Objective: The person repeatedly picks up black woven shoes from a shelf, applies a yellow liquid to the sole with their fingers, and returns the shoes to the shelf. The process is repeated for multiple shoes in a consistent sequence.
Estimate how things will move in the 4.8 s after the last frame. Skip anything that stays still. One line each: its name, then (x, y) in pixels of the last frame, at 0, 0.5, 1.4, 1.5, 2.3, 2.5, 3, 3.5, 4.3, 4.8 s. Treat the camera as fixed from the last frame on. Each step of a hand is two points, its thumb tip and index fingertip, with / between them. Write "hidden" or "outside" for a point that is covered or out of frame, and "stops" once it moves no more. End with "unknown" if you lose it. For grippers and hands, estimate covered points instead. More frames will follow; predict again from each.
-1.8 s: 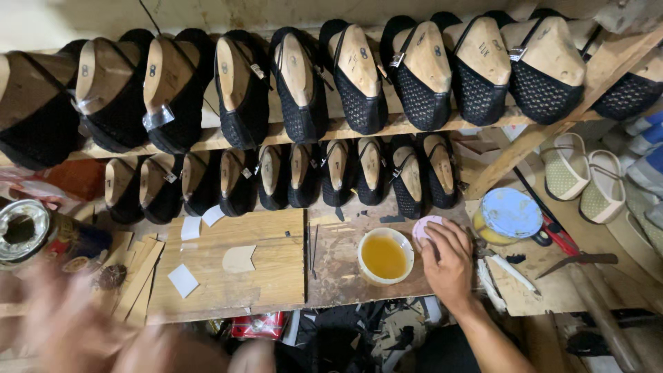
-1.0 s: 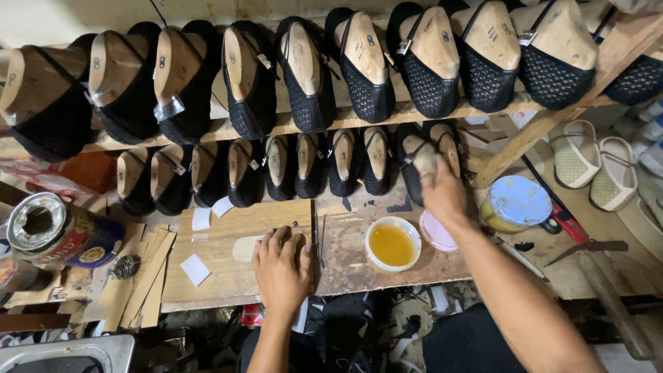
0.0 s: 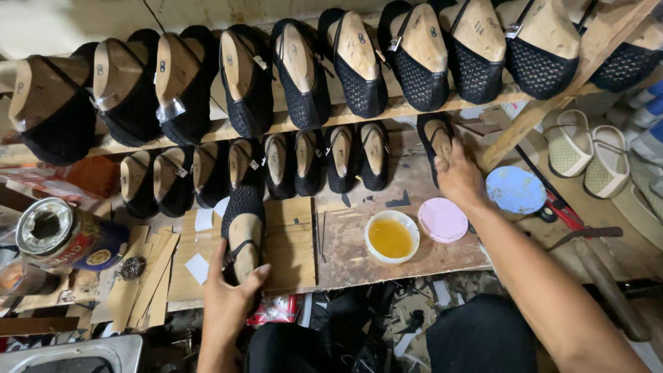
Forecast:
black woven shoe on wooden last: (243, 238) (230, 263) (217, 273) stops
black woven shoe on wooden last: (439, 147) (424, 161) (330, 272) (330, 280) (342, 291) (341, 294) (352, 290) (357, 293) (337, 288) (339, 272)
left hand: (267, 269)/(224, 241) (223, 269)/(215, 255) (336, 282)/(314, 253) (322, 284)/(321, 262) (323, 282)/(336, 262) (316, 282)/(338, 259) (331, 281)/(343, 253) (341, 278)/(349, 248) (315, 274)/(327, 257) (320, 261)/(331, 243)
right hand: (434, 151)/(456, 124) (448, 165)/(443, 152) (366, 328)/(362, 288) (394, 277)/(397, 246) (383, 268)/(390, 232) (391, 259)/(405, 252) (398, 327)/(370, 300) (376, 337)/(355, 311) (382, 270)/(391, 227) (406, 259)/(411, 270)

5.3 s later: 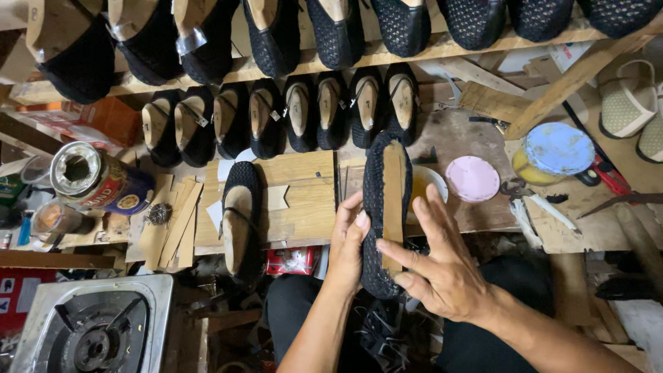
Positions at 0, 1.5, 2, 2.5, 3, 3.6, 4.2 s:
black woven shoe on wooden last: (386, 216) (371, 203) (384, 204) (389, 214) (393, 220) (394, 231) (350, 240)
left hand: (364, 215)/(367, 193) (339, 198)/(359, 183) (357, 197)/(369, 183) (363, 201)/(381, 193) (367, 208)/(385, 199) (372, 230)/(376, 204) (321, 240)/(344, 201)
right hand: (399, 281)/(379, 249) (415, 218)/(421, 196) (411, 288)/(385, 260) (401, 289)/(379, 269) (409, 306)/(388, 286) (409, 295)/(387, 279) (409, 236)/(417, 196)

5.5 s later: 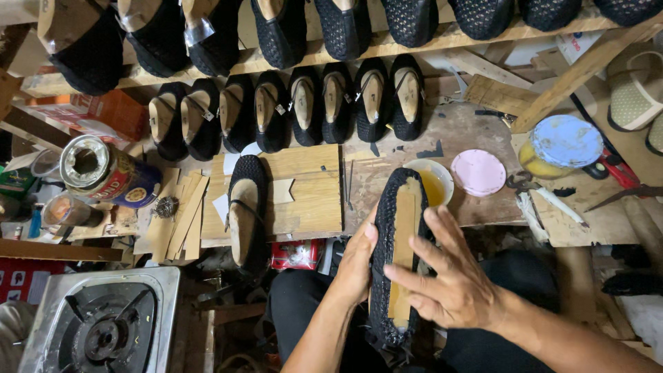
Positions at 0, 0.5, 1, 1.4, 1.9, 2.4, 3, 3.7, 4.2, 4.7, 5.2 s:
black woven shoe on wooden last: (398, 257) (400, 266) (370, 260) (379, 262) (399, 272) (396, 274) (397, 277) (383, 269) (393, 271) (394, 273) (395, 276)
left hand: (371, 224)/(390, 196) (376, 237)/(394, 209) (337, 225)/(356, 206) (349, 225)/(368, 204) (376, 234)/(392, 205) (376, 238)/(391, 210) (382, 248)/(394, 217) (354, 242)/(371, 215) (369, 254)/(378, 221) (377, 259)/(384, 222) (380, 266)/(386, 222)
right hand: (409, 300)/(386, 274) (415, 255)/(399, 240) (412, 222)/(420, 184) (432, 204)/(442, 204) (405, 276)/(391, 226) (409, 262)/(390, 248) (419, 248)/(404, 231) (416, 213)/(423, 183) (424, 247)/(406, 222) (401, 252)/(390, 224) (414, 242)/(401, 220)

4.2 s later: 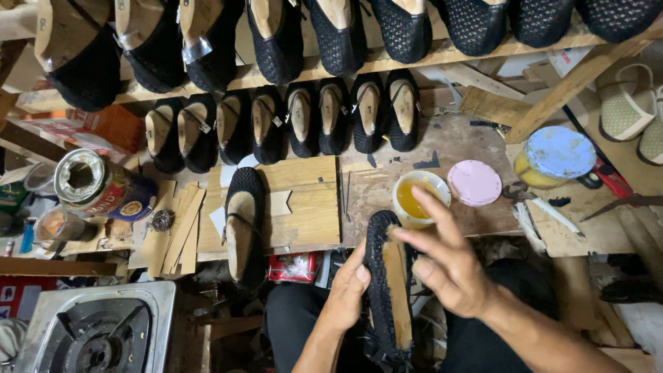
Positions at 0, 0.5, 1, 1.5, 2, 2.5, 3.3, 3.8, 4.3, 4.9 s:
black woven shoe on wooden last: (390, 285) (391, 287) (392, 291) (376, 274) (374, 279) (353, 266) (374, 239) (371, 246) (372, 246) (361, 246)
left hand: (365, 268)/(374, 233) (373, 273)/(380, 235) (376, 280)/(382, 235) (341, 264)/(356, 227) (313, 259)/(365, 243) (318, 262)/(338, 232) (353, 234)/(357, 208) (345, 238)/(355, 213) (352, 239)/(353, 210) (332, 240)/(339, 213)
right hand: (420, 262)/(402, 235) (397, 267)/(387, 238) (410, 256)/(397, 234) (423, 258)/(409, 238) (455, 240)/(433, 203) (416, 220)/(428, 204) (387, 324)/(364, 293) (387, 324)/(370, 308) (388, 326)/(371, 305) (405, 233)/(415, 199)

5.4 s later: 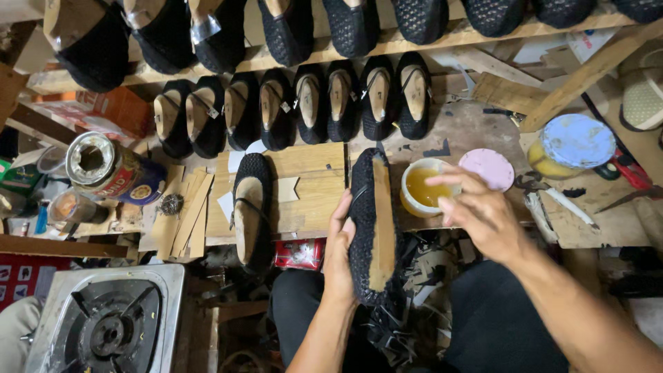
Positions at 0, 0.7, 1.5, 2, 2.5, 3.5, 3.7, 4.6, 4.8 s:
black woven shoe on wooden last: (374, 227) (385, 230) (377, 235) (369, 246) (386, 250) (391, 257) (391, 256) (379, 251) (380, 248)
left hand: (348, 228)/(350, 192) (359, 231)/(365, 197) (351, 236)/(355, 208) (347, 241)/(347, 211) (360, 245)/(363, 213) (370, 254)/(372, 221) (370, 251)/(372, 220) (353, 239)/(357, 214) (351, 238)/(357, 211)
right hand: (442, 213)/(446, 229) (399, 301)/(379, 280) (419, 239)/(416, 223) (426, 209)/(440, 195) (404, 277)/(385, 236) (412, 250)/(397, 229) (407, 247)/(395, 225) (423, 206)/(431, 192) (426, 235)/(423, 230)

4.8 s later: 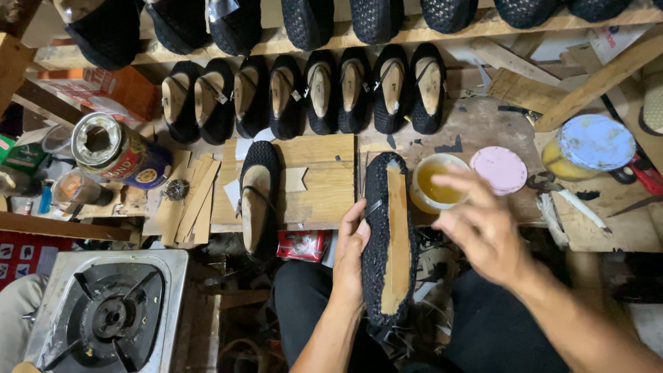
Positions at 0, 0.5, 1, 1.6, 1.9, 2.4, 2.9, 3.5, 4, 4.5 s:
black woven shoe on wooden last: (390, 239) (392, 234) (388, 239) (382, 264) (398, 271) (402, 274) (403, 274) (390, 273) (388, 273) (393, 276)
left hand: (361, 228)/(367, 201) (370, 219)/(374, 195) (361, 223)/(370, 200) (356, 246)/(370, 214) (376, 250)/(389, 220) (388, 255)/(394, 223) (392, 261)/(392, 227) (372, 260)/(377, 226) (370, 265)/(374, 230) (377, 267)/(380, 232)
right hand: (438, 228)/(433, 224) (407, 303)/(389, 278) (412, 303)/(403, 282) (445, 201)/(453, 198) (438, 262)/(421, 223) (427, 262)/(412, 238) (436, 237)/(425, 216) (446, 202)/(454, 192) (448, 217)/(445, 206) (425, 237)/(416, 212)

